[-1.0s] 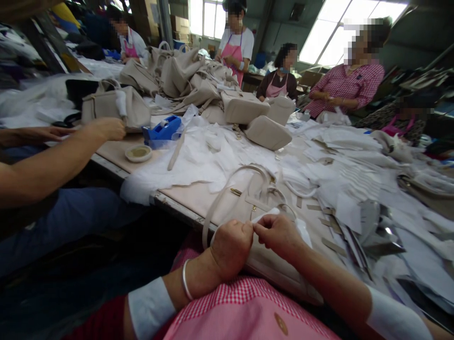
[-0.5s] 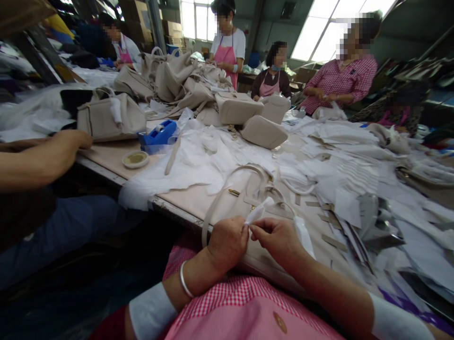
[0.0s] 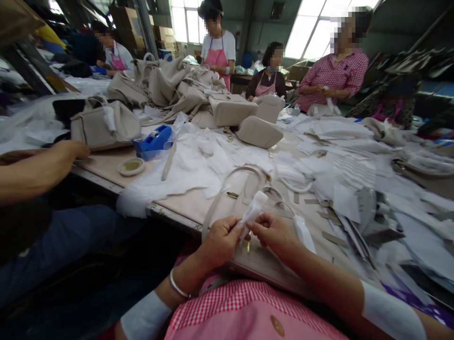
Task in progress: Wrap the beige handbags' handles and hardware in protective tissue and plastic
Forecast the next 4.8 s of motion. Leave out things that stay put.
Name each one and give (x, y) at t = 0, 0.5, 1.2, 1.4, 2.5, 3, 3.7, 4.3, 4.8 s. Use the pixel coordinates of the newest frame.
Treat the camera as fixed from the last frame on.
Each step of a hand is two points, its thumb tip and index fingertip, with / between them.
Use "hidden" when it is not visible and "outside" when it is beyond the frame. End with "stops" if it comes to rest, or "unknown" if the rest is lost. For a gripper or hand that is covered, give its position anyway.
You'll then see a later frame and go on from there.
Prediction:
beige handbag with straps: (261, 236) (270, 232) (275, 241) (274, 242) (277, 229) (326, 225) (257, 229) (307, 244) (302, 234)
left hand: (245, 225)/(250, 233) (246, 219)/(246, 234) (243, 209)/(245, 228) (245, 216)/(241, 225) (229, 193)/(224, 196) (396, 280)/(375, 285) (214, 211)/(209, 216) (283, 195)/(269, 198) (298, 249)/(287, 240)
right hand: (248, 224)/(253, 231) (247, 227)/(252, 237) (295, 212)/(292, 217) (317, 228)/(311, 230) (331, 257)/(323, 261) (397, 175)/(395, 162) (299, 230)/(289, 234) (330, 228)/(292, 218) (300, 211)/(288, 232)

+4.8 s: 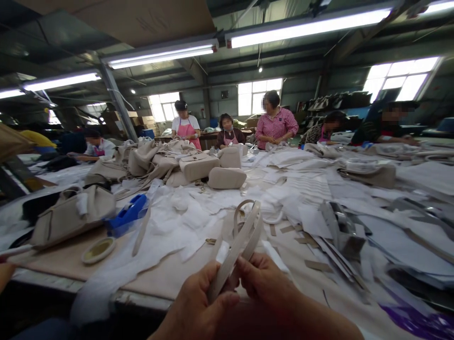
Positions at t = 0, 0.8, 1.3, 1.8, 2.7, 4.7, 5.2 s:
beige handbag with straps: (243, 279) (239, 271) (238, 245) (251, 255) (244, 294) hidden hidden
left hand: (237, 297)/(234, 290) (243, 304)/(251, 312) unknown
right hand: (233, 255)/(235, 280) (232, 274)/(224, 279) (239, 251)/(228, 255) (258, 222)/(243, 229) (235, 250)/(230, 260) unknown

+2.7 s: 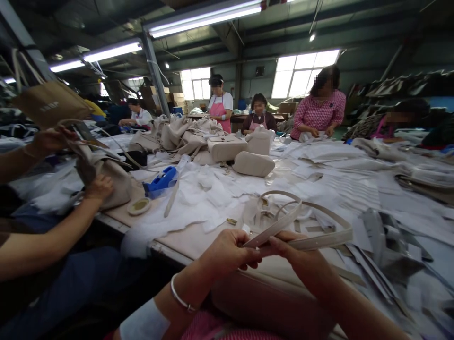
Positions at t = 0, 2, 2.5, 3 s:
beige handbag with straps: (273, 279) hidden hidden (260, 250)
clear plastic sleeve: hidden hidden (197, 177) (204, 222)

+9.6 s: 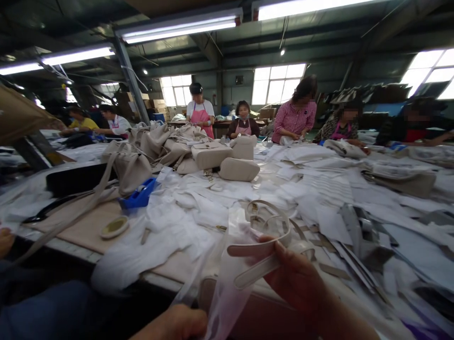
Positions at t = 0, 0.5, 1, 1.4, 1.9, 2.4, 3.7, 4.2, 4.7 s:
beige handbag with straps: (259, 274) (257, 280) (261, 283) (266, 284) (257, 272) (251, 264) (249, 267) (252, 266) (254, 265)
clear plastic sleeve: (228, 288) (224, 299) (215, 305) (225, 286) (201, 274) (159, 284) (213, 289) (222, 292) (232, 294)
left hand: outside outside (220, 253)/(229, 270) (231, 245)/(238, 271) (197, 211)/(206, 215) (175, 238)/(183, 243) unknown
right hand: (276, 243)/(259, 239) (252, 265)/(238, 263) (244, 312)/(228, 300) outside unknown

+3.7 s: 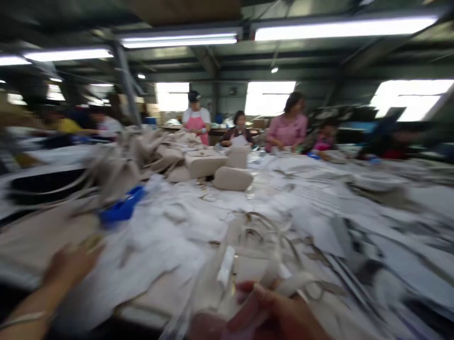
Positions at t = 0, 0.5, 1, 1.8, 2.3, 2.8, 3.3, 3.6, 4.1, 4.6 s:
beige handbag with straps: (248, 288) (251, 287) (254, 286) (267, 306) (271, 316) (269, 312) stops
clear plastic sleeve: (209, 316) (220, 319) (231, 322) (218, 339) outside outside (224, 339) (224, 339) (219, 336) outside

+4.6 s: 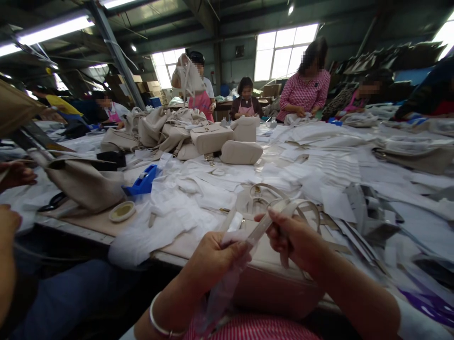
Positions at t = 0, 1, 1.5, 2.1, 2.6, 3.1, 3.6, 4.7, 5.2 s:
beige handbag with straps: (270, 264) (262, 264) (271, 260) (271, 252) (266, 272) (267, 266) (266, 270) (267, 264) (270, 258)
clear plastic sleeve: (224, 283) (214, 283) (232, 278) (221, 259) (217, 282) (223, 282) (219, 288) (213, 280) (200, 253)
left hand: (250, 244)/(249, 259) (228, 238)/(238, 247) (259, 239)/(258, 260) (236, 229)/(232, 239) (245, 239)/(242, 242) (250, 238)/(252, 242) (246, 234)/(244, 251) (240, 222)/(245, 232) (218, 206)/(219, 205)
right hand: (266, 211)/(264, 224) (250, 221)/(261, 237) (252, 238)/(255, 249) (303, 198)/(292, 211) (277, 209)/(274, 211) (257, 225)/(254, 231) (266, 195)/(245, 198) (255, 182)/(240, 186) (248, 176)/(227, 177)

